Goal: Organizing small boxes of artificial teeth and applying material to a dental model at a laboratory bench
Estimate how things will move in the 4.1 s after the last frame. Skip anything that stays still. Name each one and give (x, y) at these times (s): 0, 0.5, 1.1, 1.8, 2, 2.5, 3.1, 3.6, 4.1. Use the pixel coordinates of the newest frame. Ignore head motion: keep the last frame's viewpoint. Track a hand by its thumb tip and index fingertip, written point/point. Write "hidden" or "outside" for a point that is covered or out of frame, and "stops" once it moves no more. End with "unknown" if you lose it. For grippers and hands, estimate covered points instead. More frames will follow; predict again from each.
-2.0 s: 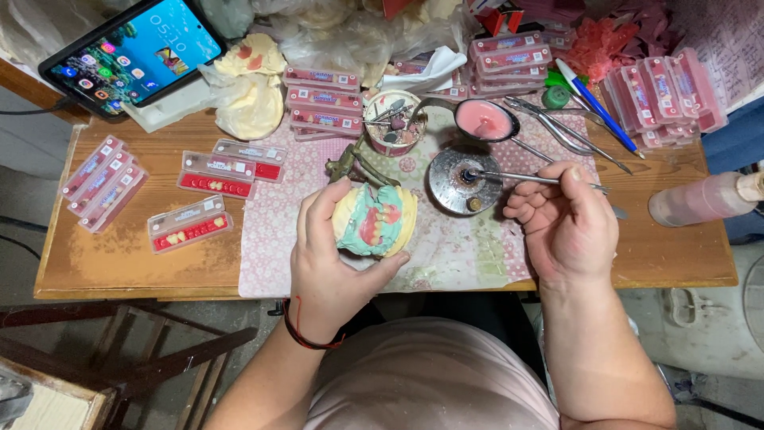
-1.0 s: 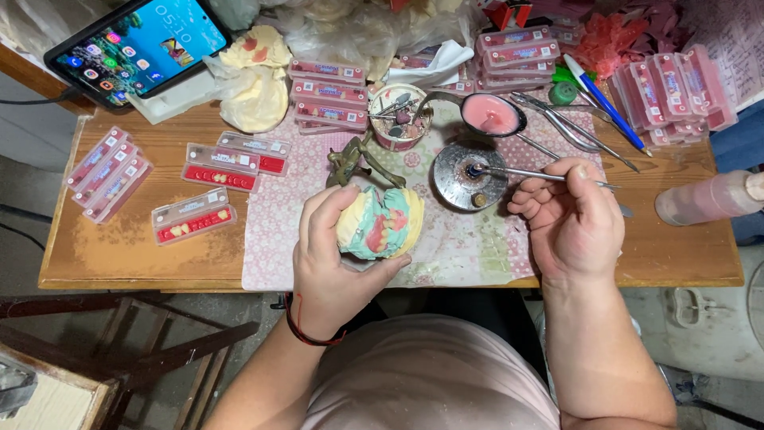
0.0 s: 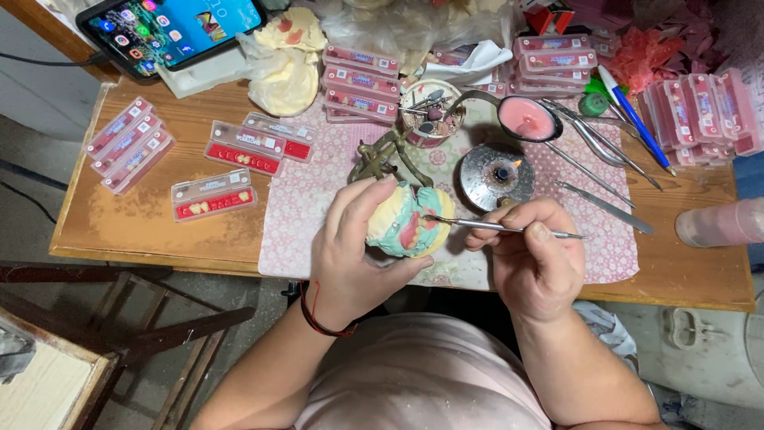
metal wax spatula: (504, 227) (505, 227) (571, 205) (598, 171) (598, 170) (580, 182) (572, 189) (518, 231) (511, 232)
right hand: (532, 231)/(510, 226) (533, 226)/(512, 224) (588, 210)/(564, 209) (615, 171)/(594, 162) (619, 169)/(596, 161) (605, 179)/(582, 175) (606, 184)/(579, 183) (548, 229)/(524, 225) (541, 237)/(517, 229)

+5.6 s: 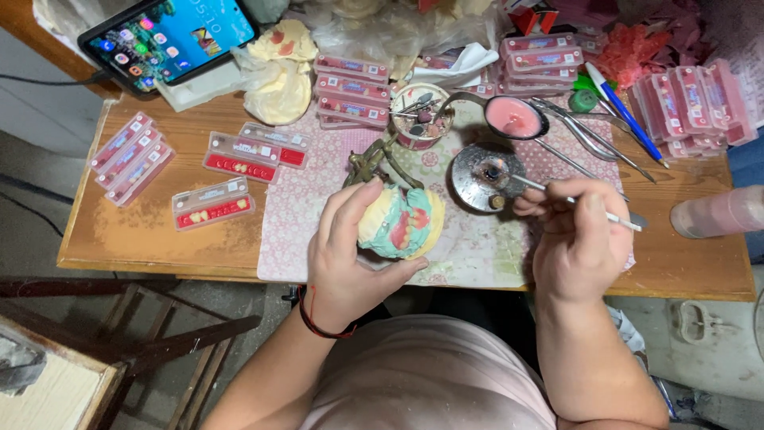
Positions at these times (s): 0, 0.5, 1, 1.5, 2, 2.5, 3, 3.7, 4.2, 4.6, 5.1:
metal wax spatula: (571, 199) (569, 193) (568, 193) (502, 240) (497, 238) (497, 244) (503, 264) (499, 272) (500, 278) (492, 281) (515, 268)
right hand: (588, 192)/(559, 191) (586, 182)/(565, 185) (586, 184)/(564, 187) (520, 244)/(498, 237) (515, 248)/(493, 236) (510, 256)/(486, 246) (515, 274)/(490, 263) (509, 287)/(484, 270) (507, 289)/(482, 274) (502, 296)/(477, 280) (526, 279)/(497, 265)

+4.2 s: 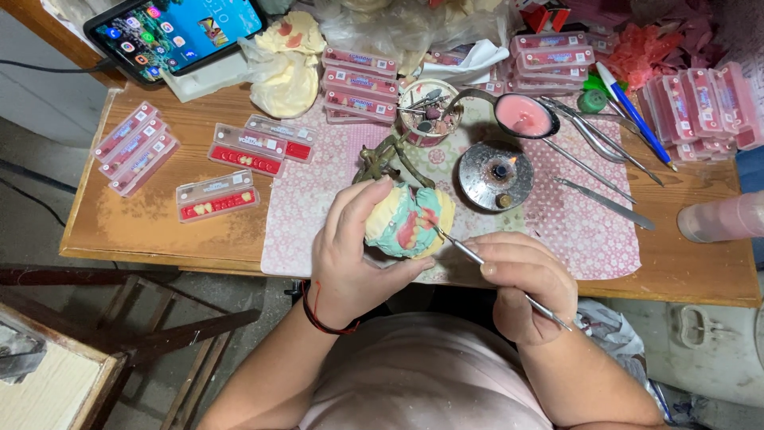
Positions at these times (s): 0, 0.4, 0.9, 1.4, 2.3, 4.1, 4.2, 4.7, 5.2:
dental model on brass articulator: (407, 215) (407, 215) (406, 217) (406, 217) (410, 239) (378, 189) stops
metal wax spatula: (504, 278) (496, 281) (520, 269) (607, 182) (490, 245) (560, 192) (560, 192) (560, 192) hidden
open teeth box with red tray: (217, 196) (217, 196) (217, 196) (217, 196) (217, 196) (217, 196) (217, 196) (201, 206) (176, 213)
left hand: (434, 255)/(384, 186) (432, 254)/(385, 187) (430, 256)/(383, 187) (429, 260)/(383, 188) (421, 287)/(388, 213) (128, 226)/(143, 235) (113, 210)/(113, 254) (209, 233)/(162, 170) (54, 208)/(35, 176)
right hand: (513, 289)/(486, 273) (507, 296)/(481, 279) (531, 279)/(502, 265) (619, 178)/(601, 173) (418, 289)/(470, 270) (576, 242)/(582, 270) (539, 244)/(536, 256) (372, 288)/(354, 272) (295, 291)/(286, 271)

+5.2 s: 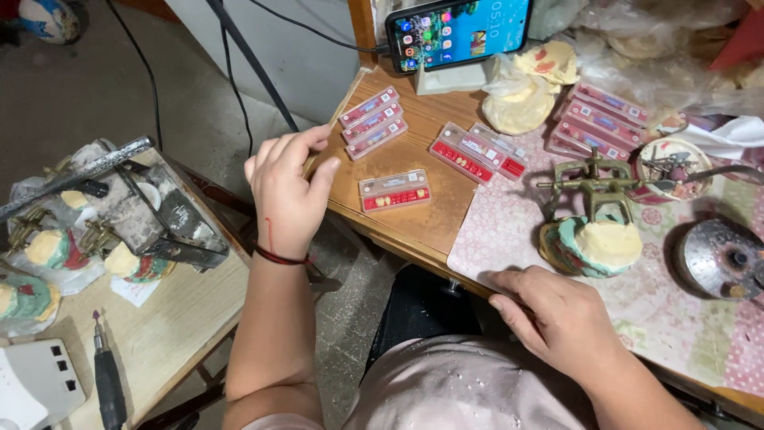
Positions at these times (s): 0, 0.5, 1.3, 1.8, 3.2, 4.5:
closed pink teeth box: (369, 107) (369, 107) (369, 107) (376, 119) (362, 123) (376, 117)
open teeth box with red tray: (467, 153) (467, 153) (467, 153) (467, 153) (472, 159) (452, 120)
left hand: (332, 161)/(329, 132) (371, 162)/(367, 149) (354, 131)/(353, 119) (350, 125)/(350, 123) (447, 175)/(478, 121) (349, 117)/(365, 115)

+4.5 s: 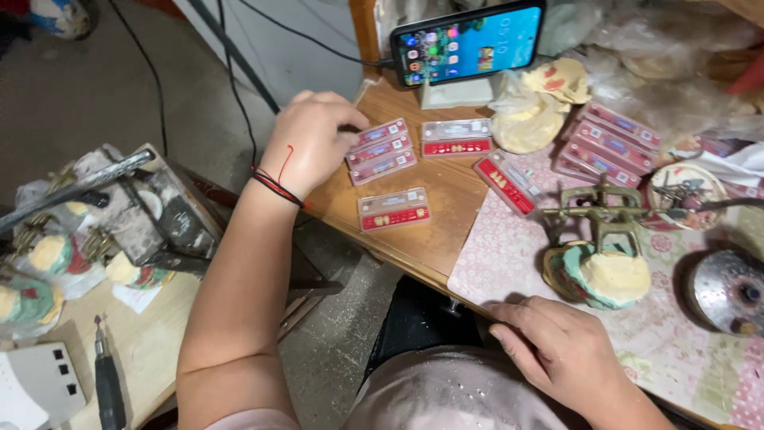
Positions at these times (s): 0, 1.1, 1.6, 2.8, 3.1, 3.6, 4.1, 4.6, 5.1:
closed pink teeth box: (378, 133) (360, 131) (371, 136) stops
closed pink teeth box: (381, 150) (381, 150) (381, 150) (345, 163) (439, 265) (440, 268) (437, 259) (431, 260) (426, 264)
left hand: (351, 132)/(367, 129) (323, 149)/(332, 105) (341, 151)/(344, 147) (322, 177)/(317, 170) (417, 269)/(416, 266) (439, 274)/(438, 246) (438, 274)/(435, 236) (436, 277)/(434, 235) (434, 283)/(428, 233)
right hand: (496, 332)/(488, 309) (492, 327)/(486, 307) (492, 328)/(487, 306) (494, 328)/(489, 310) (478, 295)/(460, 267) (460, 261)/(460, 255) (442, 261)/(442, 261) (439, 273)/(441, 263) (447, 268)/(449, 254)

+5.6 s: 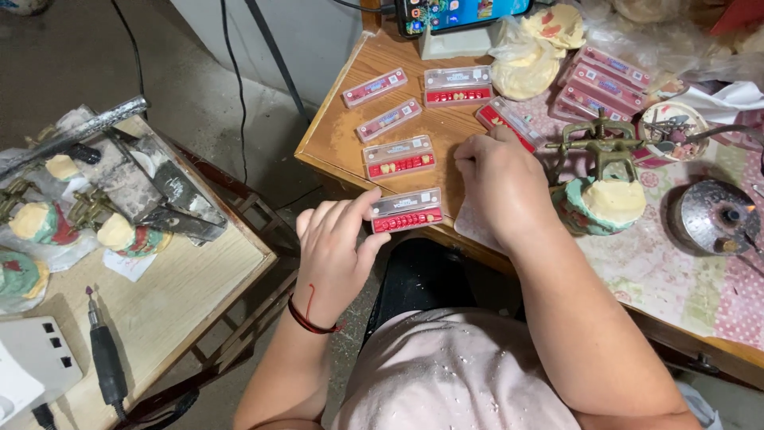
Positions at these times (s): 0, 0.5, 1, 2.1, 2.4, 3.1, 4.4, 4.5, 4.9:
closed pink teeth box: (406, 210) (467, 280) (593, 364) hidden hidden hidden hidden hidden hidden
closed pink teeth box: (389, 119) (389, 119) (389, 119) (382, 111) (389, 117) (368, 114) (440, 191) stops
left hand: (390, 238)/(377, 193) (453, 291)/(449, 271) (568, 401)/(583, 350) (367, 125)/(358, 115) (377, 130)/(360, 110) (355, 125)/(344, 114) (439, 198)/(428, 181) (441, 198)/(428, 181) (442, 208)/(441, 174)
right hand: (463, 167)/(461, 161) (494, 295)/(492, 263) (611, 379)/(614, 357) (523, 320)/(515, 299) (485, 248)/(482, 235) (482, 230)/(472, 218) (459, 196)/(459, 186) (459, 193)/(460, 185) (468, 177)/(473, 167)

